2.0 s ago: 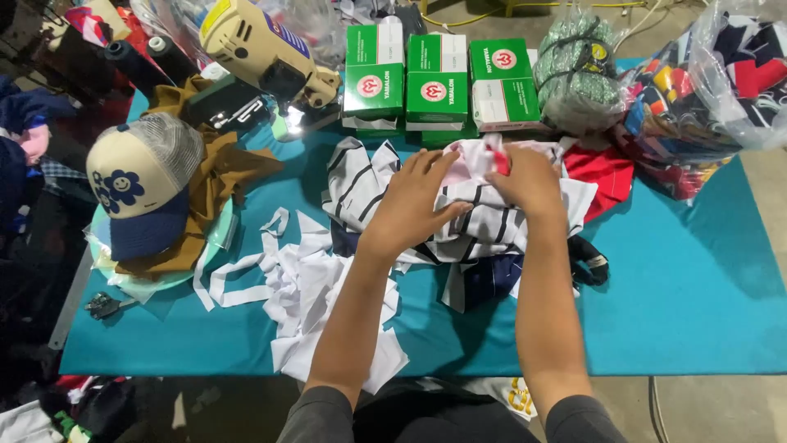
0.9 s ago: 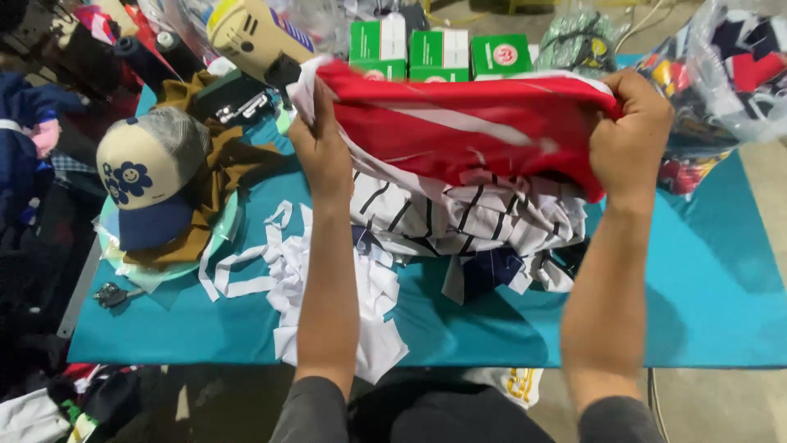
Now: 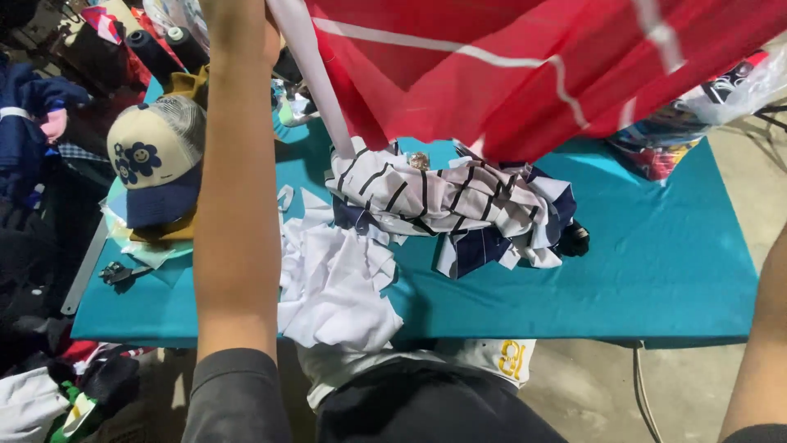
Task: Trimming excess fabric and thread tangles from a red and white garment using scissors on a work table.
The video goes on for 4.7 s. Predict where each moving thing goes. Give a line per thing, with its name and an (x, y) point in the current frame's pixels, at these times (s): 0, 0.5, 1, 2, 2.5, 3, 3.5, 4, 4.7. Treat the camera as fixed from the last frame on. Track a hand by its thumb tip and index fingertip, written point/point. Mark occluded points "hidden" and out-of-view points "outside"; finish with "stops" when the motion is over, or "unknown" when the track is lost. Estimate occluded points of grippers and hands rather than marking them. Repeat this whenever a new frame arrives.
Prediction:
red and white striped garment: (504, 68) (514, 106) (481, 127) (434, 158) (446, 180) (447, 178) (450, 178) (449, 188) (472, 184)
left hand: outside (292, 4)/(314, 17) (293, 52)/(306, 77) (332, 114)/(324, 108) (449, 198)/(444, 155) (466, 188)/(463, 191) (399, 205)/(404, 184) (410, 212)/(419, 175) (402, 215)/(408, 174)

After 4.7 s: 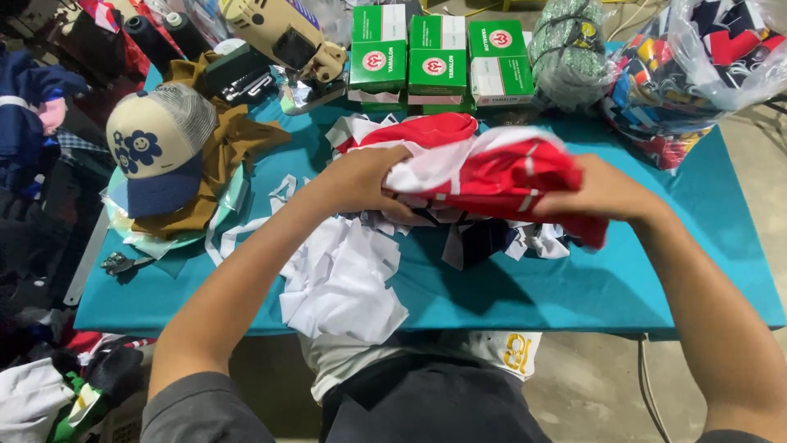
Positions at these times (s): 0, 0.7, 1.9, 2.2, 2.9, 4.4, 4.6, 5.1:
red and white striped garment: (480, 172) (477, 190) (494, 140) (508, 164) (508, 135) (494, 113) (498, 112) (493, 134)
left hand: (409, 204)/(415, 163) (392, 206)/(415, 183) (371, 134)/(386, 133) (387, 193)/(391, 166) (383, 123)/(392, 100) (389, 133)/(374, 143) (405, 189)/(391, 189) (403, 235)/(389, 212)
right hand: (542, 199)/(542, 184) (540, 217)/(533, 190) (604, 140)/(613, 139) (638, 153)/(613, 148) (645, 114)/(633, 87) (610, 145)/(618, 140) (609, 154)/(616, 145) (593, 168)/(590, 161)

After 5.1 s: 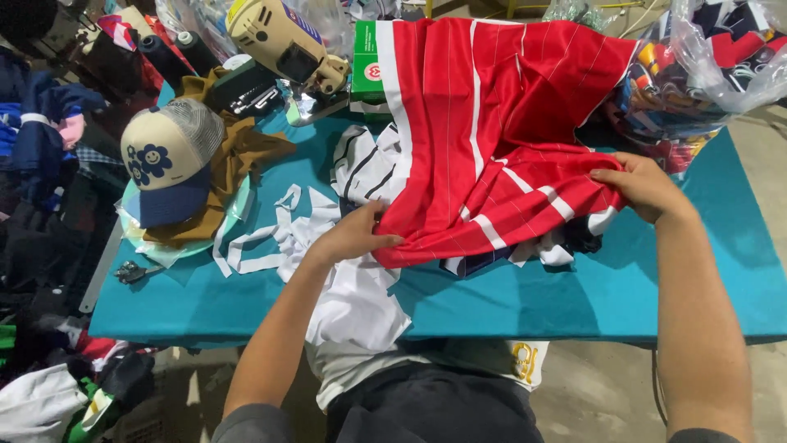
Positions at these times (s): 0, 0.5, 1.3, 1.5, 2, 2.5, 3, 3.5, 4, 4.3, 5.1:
red and white striped garment: (492, 138) (484, 118) (489, 119) (488, 118) (486, 124) (484, 103) (489, 98) (489, 95) (489, 100) (489, 96) (493, 84)
large black scissors: (583, 237) (583, 237) (583, 237) (583, 237) (556, 233) (552, 252) (551, 279) (561, 270) (467, 282) (472, 264) (454, 163)
left hand: (401, 239)/(388, 217) (402, 169)/(385, 165) (406, 162)/(412, 165) (407, 164)/(410, 165) (403, 172)/(409, 181) (389, 138)/(393, 129) (409, 100)/(428, 92) (402, 107)/(420, 107) (422, 137)/(431, 114) (437, 170)/(435, 128) (433, 144)/(420, 78)
right hand: (594, 171)/(591, 165) (584, 163)/(609, 144) (551, 224)/(566, 214) (559, 222)/(564, 220) (542, 251)/(559, 238) (583, 255)/(563, 263) (573, 357)/(557, 316) (583, 332)/(542, 315) (501, 366)/(476, 338) (496, 340)/(473, 309) (446, 244)/(453, 227)

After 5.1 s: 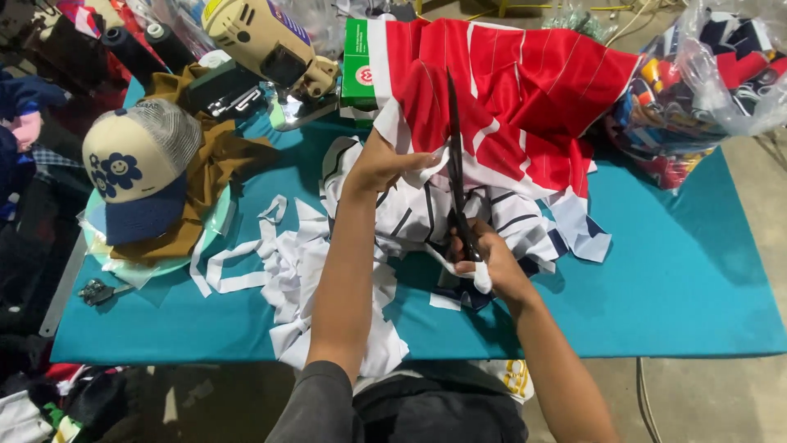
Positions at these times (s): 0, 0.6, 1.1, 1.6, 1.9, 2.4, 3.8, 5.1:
large black scissors: (457, 191) (455, 203) (464, 201) (458, 203) (461, 207) (463, 205) (454, 200) (452, 200)
left hand: (433, 166)/(419, 94) (428, 151)/(405, 93) (438, 140)/(411, 87) (443, 137)/(407, 85) (445, 148)/(408, 88) (435, 151)/(403, 87) (426, 147)/(392, 87) (426, 149)/(389, 86)
right hand: (446, 271)/(453, 251) (460, 275)/(452, 256) (469, 270)/(450, 243) (467, 277)/(451, 255) (467, 280)/(453, 246) (469, 289)/(448, 247) (454, 263)/(451, 251) (450, 263)/(452, 253)

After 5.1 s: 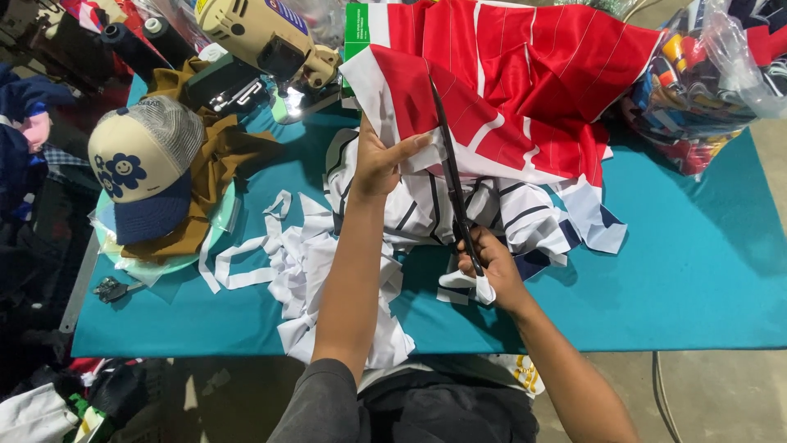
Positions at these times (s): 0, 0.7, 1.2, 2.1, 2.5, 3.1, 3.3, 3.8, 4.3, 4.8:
red and white striped garment: (504, 90) (504, 91) (501, 94) (497, 111) (494, 112) (494, 114) (498, 112) (490, 97) (487, 92) (496, 93)
large black scissors: (456, 194) (456, 193) (472, 257) (475, 275) (467, 287) (463, 271) (464, 234) (436, 188) (433, 204) (450, 177)
left hand: (427, 144)/(387, 78) (425, 143)/(387, 78) (402, 111)/(403, 101) (408, 153)/(407, 145) (417, 136)/(422, 123) (445, 174)/(427, 128) (439, 167)/(421, 115) (385, 109)/(389, 93) (381, 95)/(373, 88) (433, 108)/(431, 99)
right hand: (455, 260)/(458, 248) (453, 259)/(457, 248) (516, 319)/(469, 306) (502, 368)/(466, 336) (497, 375)/(462, 349) (486, 362)/(453, 329) (471, 325)/(451, 291) (455, 257)/(437, 249) (456, 242)/(436, 257) (472, 240)/(439, 230)

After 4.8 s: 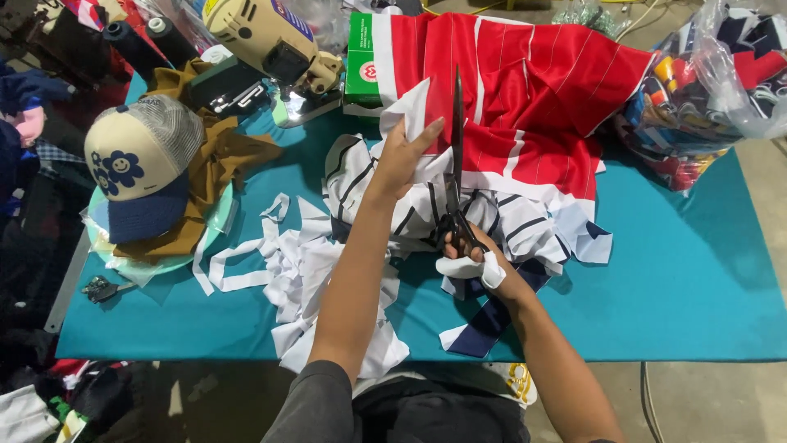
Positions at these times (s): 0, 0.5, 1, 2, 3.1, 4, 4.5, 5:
left hand: (440, 116)/(438, 108) (428, 123)/(415, 108) (414, 97)/(407, 101) (378, 111)/(403, 89) stops
right hand: (475, 247)/(441, 237) (471, 246)/(434, 238) (463, 264)/(434, 243) (465, 274)/(446, 248) (453, 263)/(448, 251) (458, 263)/(452, 248) (452, 261)/(450, 253) (451, 260)/(451, 257)

